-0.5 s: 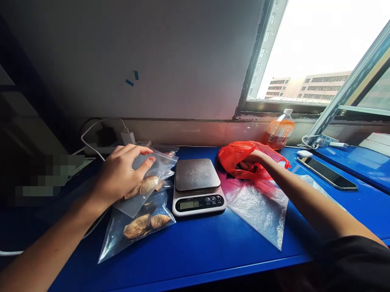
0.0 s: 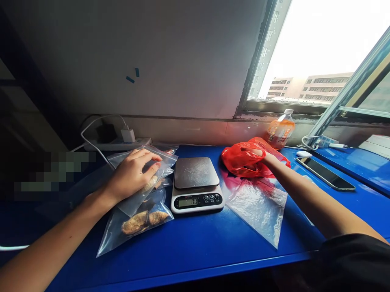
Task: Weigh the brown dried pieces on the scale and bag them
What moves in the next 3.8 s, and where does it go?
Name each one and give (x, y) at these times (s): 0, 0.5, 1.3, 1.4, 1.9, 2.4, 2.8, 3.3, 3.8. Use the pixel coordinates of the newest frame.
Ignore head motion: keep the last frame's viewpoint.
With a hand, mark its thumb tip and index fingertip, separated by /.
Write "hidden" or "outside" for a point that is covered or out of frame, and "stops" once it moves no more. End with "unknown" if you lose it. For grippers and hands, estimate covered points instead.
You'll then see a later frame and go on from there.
dark brown dried pieces: hidden hidden (194, 165) (193, 166) (237, 148) (233, 158) (232, 159) (232, 158) (212, 154)
left hand: (159, 163)/(161, 163) (160, 164)/(163, 164) (162, 166)/(165, 167) (162, 167)/(165, 167) (202, 201)/(211, 194) (220, 223)/(226, 206) (219, 222)/(228, 207) (162, 186)/(167, 180) (182, 162)/(184, 157)

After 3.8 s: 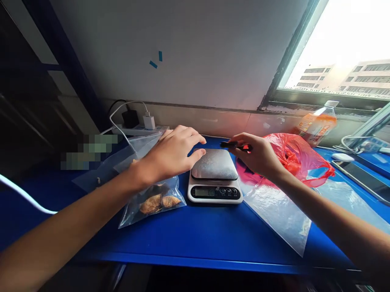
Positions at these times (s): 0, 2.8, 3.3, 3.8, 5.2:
red plastic bag: (288, 160) hidden (270, 158) (273, 158) hidden
dark brown dried pieces: (232, 145) (213, 158) stops
left hand: (200, 150)/(202, 145) (187, 162)/(187, 156) (188, 156)/(191, 150) (291, 248)/(285, 242) (261, 214)/(259, 218)

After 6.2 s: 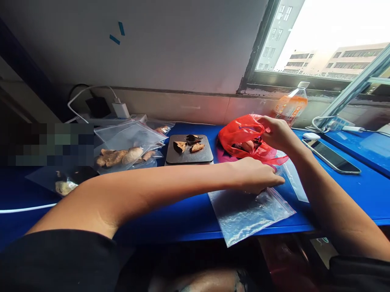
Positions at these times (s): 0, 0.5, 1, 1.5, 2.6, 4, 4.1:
dark brown dried pieces: (189, 144) (189, 144) (189, 144) (189, 144) (182, 143) (177, 98) (173, 99)
clear zip bag: (249, 211) (227, 191) (223, 202) (180, 226) hidden (168, 147) (169, 148)
left hand: (265, 180)/(272, 185) (239, 144)/(240, 151) (227, 152)/(232, 156) (211, 174)/(215, 181) unknown
right hand: (261, 130)/(258, 131) (245, 139)/(248, 135) (233, 157)/(239, 148) (213, 214)/(204, 190) (175, 149)/(181, 147) (174, 45)/(174, 83) (168, 55)/(176, 88)

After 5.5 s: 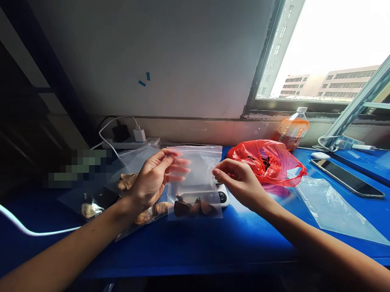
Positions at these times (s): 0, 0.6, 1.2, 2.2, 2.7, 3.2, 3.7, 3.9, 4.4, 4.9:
red plastic bag: (265, 163) (265, 163) (265, 163) (265, 163) (265, 163) (265, 163) (255, 161) stops
dark brown dried pieces: (195, 208) (191, 206) (183, 245) (218, 284) (206, 245) (149, 165) stops
clear zip bag: (195, 182) (192, 181) (191, 216) (214, 246) (203, 215) (145, 148) (154, 160) stops
left hand: (175, 154)/(179, 156) (175, 154)/(176, 155) (179, 166)/(180, 176) (191, 196)/(182, 211) (170, 175)/(162, 190) (122, 123)/(123, 123) (146, 141)/(132, 120) (146, 147)/(134, 127) (150, 151)/(143, 132) (153, 152)/(148, 134)
right hand: (211, 171)/(213, 176) (210, 182)/(216, 189) (222, 171)/(225, 168) (212, 189)/(208, 188) (228, 163)/(231, 162) (271, 141)/(285, 150) (258, 159)/(262, 161) (262, 154)/(261, 152) (260, 143)/(261, 149) (269, 138)/(270, 140)

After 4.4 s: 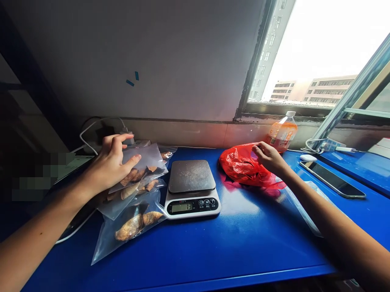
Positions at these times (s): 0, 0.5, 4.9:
left hand: (138, 156)/(130, 136) (141, 157)/(135, 138) (166, 175)/(172, 174)
right hand: (252, 147)/(253, 153) (260, 142)/(262, 143) (259, 148)/(260, 153)

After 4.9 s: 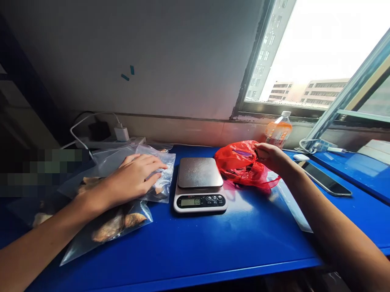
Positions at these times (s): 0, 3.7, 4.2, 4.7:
clear zip bag: (294, 203) (188, 238) (123, 212) (105, 242)
right hand: (254, 146)/(255, 151) (182, 174)/(190, 155) (165, 169)/(178, 155) (168, 181)/(161, 171)

